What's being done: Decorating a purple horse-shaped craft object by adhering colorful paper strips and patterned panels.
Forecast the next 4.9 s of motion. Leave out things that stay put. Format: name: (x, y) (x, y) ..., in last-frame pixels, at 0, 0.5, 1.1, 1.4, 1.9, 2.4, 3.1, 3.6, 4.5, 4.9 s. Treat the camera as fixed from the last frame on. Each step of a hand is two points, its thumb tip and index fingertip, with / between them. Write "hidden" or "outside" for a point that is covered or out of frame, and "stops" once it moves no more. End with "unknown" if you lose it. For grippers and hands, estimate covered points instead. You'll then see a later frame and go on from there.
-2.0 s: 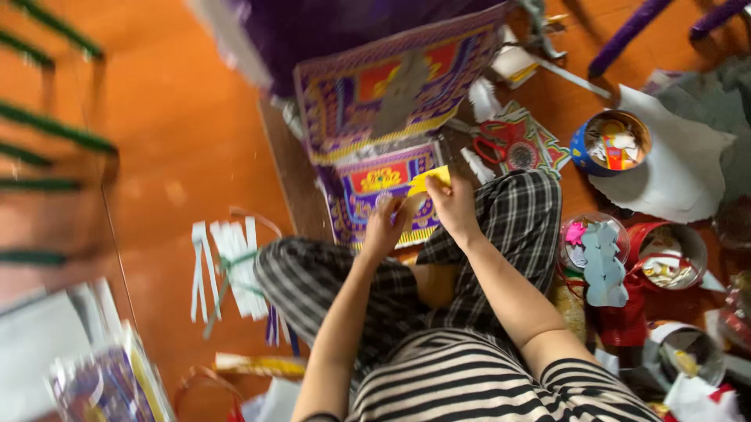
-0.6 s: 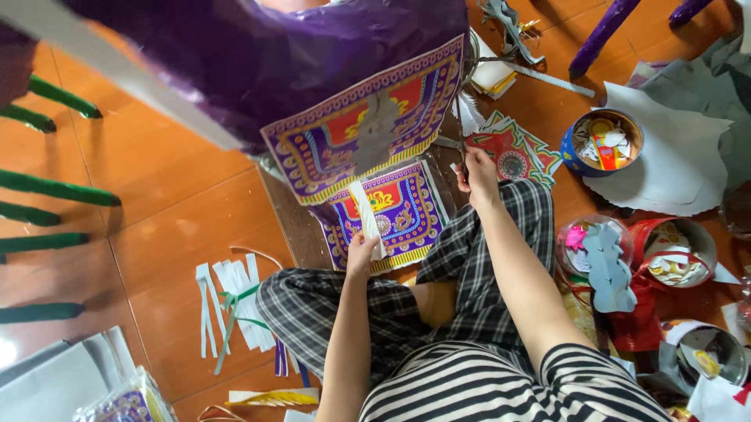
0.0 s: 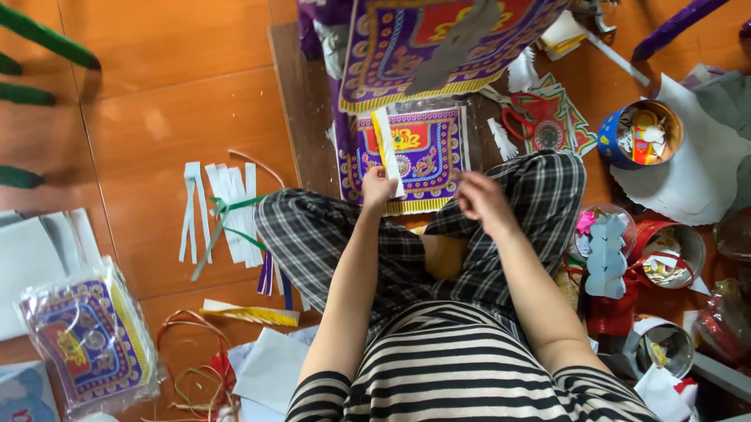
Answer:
thin brown glue brush: (453, 99) (395, 128) (413, 186) (419, 181) (416, 189) (404, 176) (388, 158) (386, 131) (401, 172) (431, 222)
left hand: (399, 181)/(390, 168) (395, 186)/(389, 177) (393, 189)/(388, 181) (390, 192)/(389, 182) (388, 191)/(389, 182) (389, 180)/(384, 179) (389, 176)/(387, 177) (389, 175)/(386, 180) (384, 178)/(384, 177) (388, 183)/(389, 175)
right hand: (459, 181)/(454, 174) (415, 146)/(404, 132) (435, 206)/(423, 193) (441, 199)/(428, 182) (445, 210)/(429, 199) (468, 220)/(454, 203) (412, 183)/(399, 170) (390, 122)/(398, 139) (426, 196)/(408, 178) (448, 239)/(431, 222)

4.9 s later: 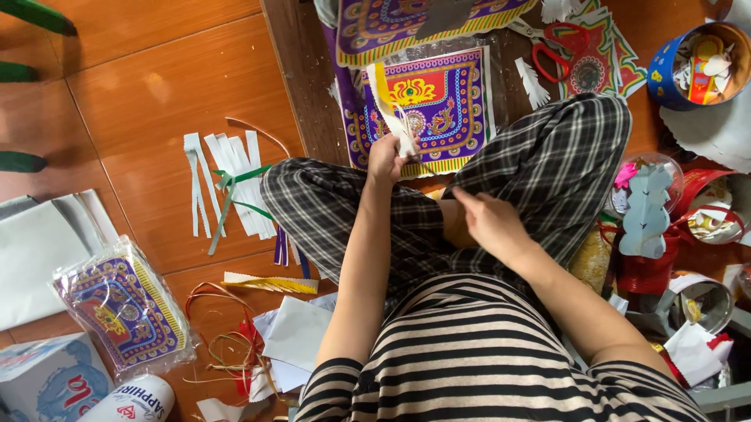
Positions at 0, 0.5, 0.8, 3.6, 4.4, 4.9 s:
yellow fringed paper strip with white back: (388, 108) (393, 123) (394, 108) hidden hidden hidden
thin brown glue brush: (449, 188) outside hidden outside stops
left hand: (401, 139)/(402, 128) (395, 164)/(404, 159) (395, 147)/(405, 139) unknown
right hand: (469, 210)/(450, 191) (589, 27)/outside (466, 100)/(460, 91) unknown

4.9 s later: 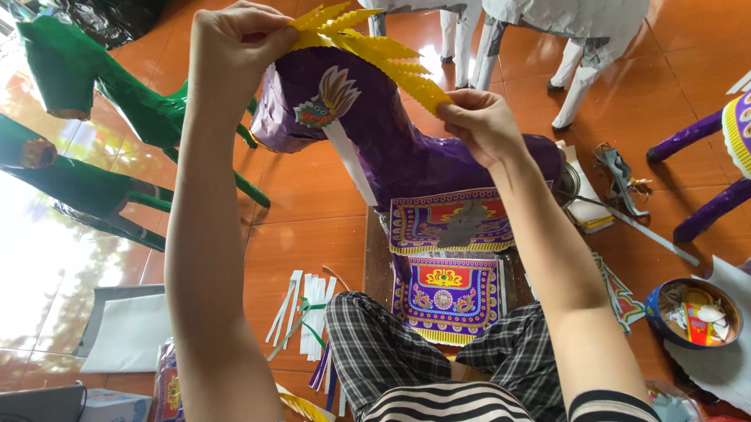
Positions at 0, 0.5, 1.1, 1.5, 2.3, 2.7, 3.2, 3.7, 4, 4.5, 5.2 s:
purple paper horse: (440, 176) (440, 176) (440, 176) (440, 176) (440, 176) (440, 176) (440, 176) (440, 176) (429, 153) (329, 170) (369, 171)
yellow fringed paper strip with white back: (375, 49) (362, 52) (358, 56) (356, 53) (359, 59) (377, 77) (389, 112) (389, 112) hidden hidden hidden
left hand: (296, 34)/(292, 24) (280, 38)/(279, 28) (279, 41)/(277, 32) (275, 37)/(271, 25) (282, 37)/(273, 32) (263, 42)/(263, 41) (233, 139)/(250, 128) (396, 260)/(414, 275) (433, 288)/(429, 264) (362, 253)/(346, 242) (383, 266)/(374, 261)
right hand: (445, 105)/(444, 95) (421, 116)/(422, 106) (399, 131)/(402, 114) (398, 135)/(401, 125) (397, 134)/(411, 101) (435, 152)/(459, 123) (422, 276)/(420, 269) (387, 272)/(376, 261) (391, 155)/(420, 139) (376, 203)/(365, 178) (475, 202)/(470, 184)

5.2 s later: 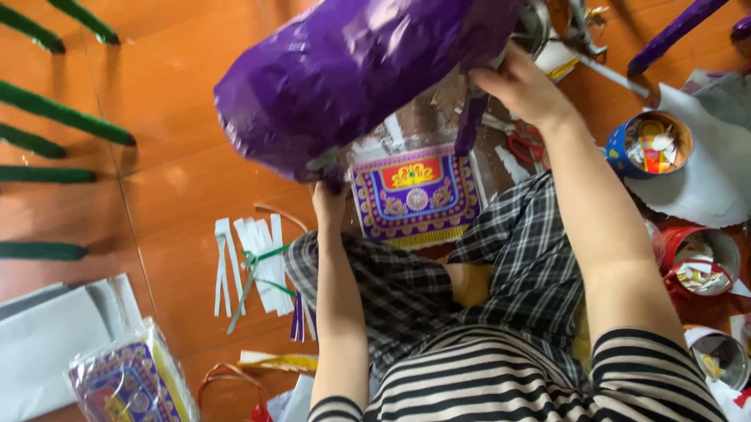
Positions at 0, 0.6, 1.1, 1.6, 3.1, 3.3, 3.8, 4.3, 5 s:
purple paper horse: (364, 70) (349, 68) (358, 63) (368, 43) (398, 36) (391, 35) (383, 36) (367, 50) (324, 110)
thin brown glue brush: (559, 44) (559, 44) (484, 111) outside (366, 177) (475, 107) (459, 123) (539, 30) (529, 90)
left hand: (348, 184)/(335, 182) (312, 197)/(308, 193) (328, 208)/(309, 188) (349, 182)/(331, 168) (361, 185)/(339, 170) (351, 187)/(329, 169) (351, 183)/(337, 174) (352, 181)/(336, 183) (235, 301)/(235, 303)
right hand: (477, 79)/(464, 53) (513, 81)/(512, 68) (494, 125)/(483, 136) (613, 28)/(610, 19) (377, 188)/(371, 188) (480, 152)/(471, 146) (439, 154)/(440, 156) (523, 63)/(524, 66) (541, 89)/(531, 77)

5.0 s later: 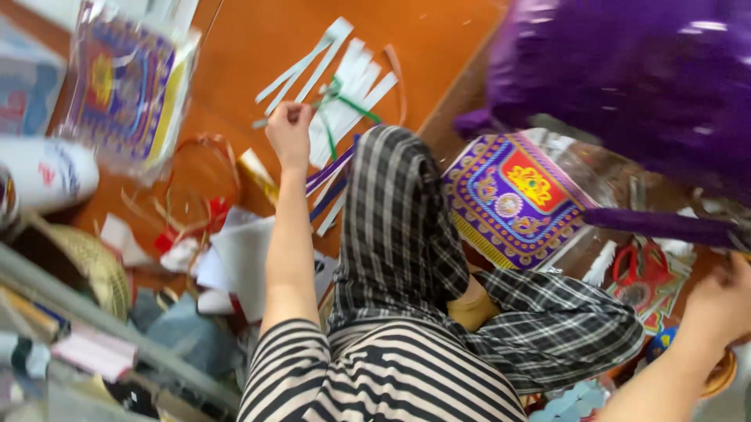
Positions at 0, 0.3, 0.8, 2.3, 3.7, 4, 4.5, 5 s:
thin brown glue brush: (719, 263) (684, 261) (659, 246) (666, 259) (671, 255) (662, 271) (686, 302) hidden
purple fringed paper strip: (329, 170) (329, 170) (329, 170) (329, 170) (329, 170) (302, 169) (316, 159) (373, 198)
left hand: (307, 108)/(305, 109) (282, 118)/(277, 99) (245, 152)/(244, 146) (309, 63)/(312, 63) (357, 113)/(357, 115) (340, 130)/(340, 128) (310, 135)/(306, 125) (368, 196)/(365, 185)
right hand: (723, 273)/(734, 255) (703, 255)/(714, 238) (674, 244)/(686, 223) (688, 253)/(691, 241) (691, 248)/(697, 236) (693, 263)/(695, 254) (705, 306)/(713, 292) (524, 261)/(528, 259)

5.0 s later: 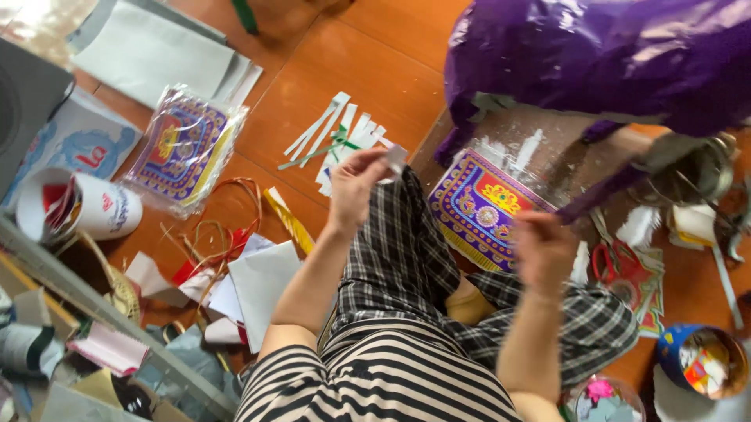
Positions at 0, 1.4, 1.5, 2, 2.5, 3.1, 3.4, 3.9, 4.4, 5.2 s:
purple paper horse: (604, 59) (604, 59) (604, 59) (604, 59) (604, 59) (657, 131) (715, 122) outside outside outside
thin brown glue brush: hidden (423, 214) (427, 193) (444, 178) (694, 210) hidden hidden hidden hidden hidden
purple fringed paper strip: (391, 164) (314, 124) (371, 140) (432, 158) (431, 141) (403, 102) (443, 105) (679, 91) outside outside
white-backed fringed paper strip: hidden (390, 231) (410, 246) stops
left hand: (387, 159)/(385, 150) (347, 135)/(344, 131) (370, 140)/(368, 128) (428, 154)/(426, 127) (419, 122)/(421, 100) (400, 102)/(397, 80) (435, 107)/(437, 88) (645, 77)/(669, 62) outside outside
right hand: (517, 219)/(520, 216) (413, 252)/(415, 243) (425, 249)/(429, 238) (469, 226)/(462, 208) (691, 236)/(699, 229) (462, 164)/(487, 143) (477, 168)/(480, 179) (547, 200)/(565, 204) (572, 231)/(592, 214) (572, 242)/(596, 214)

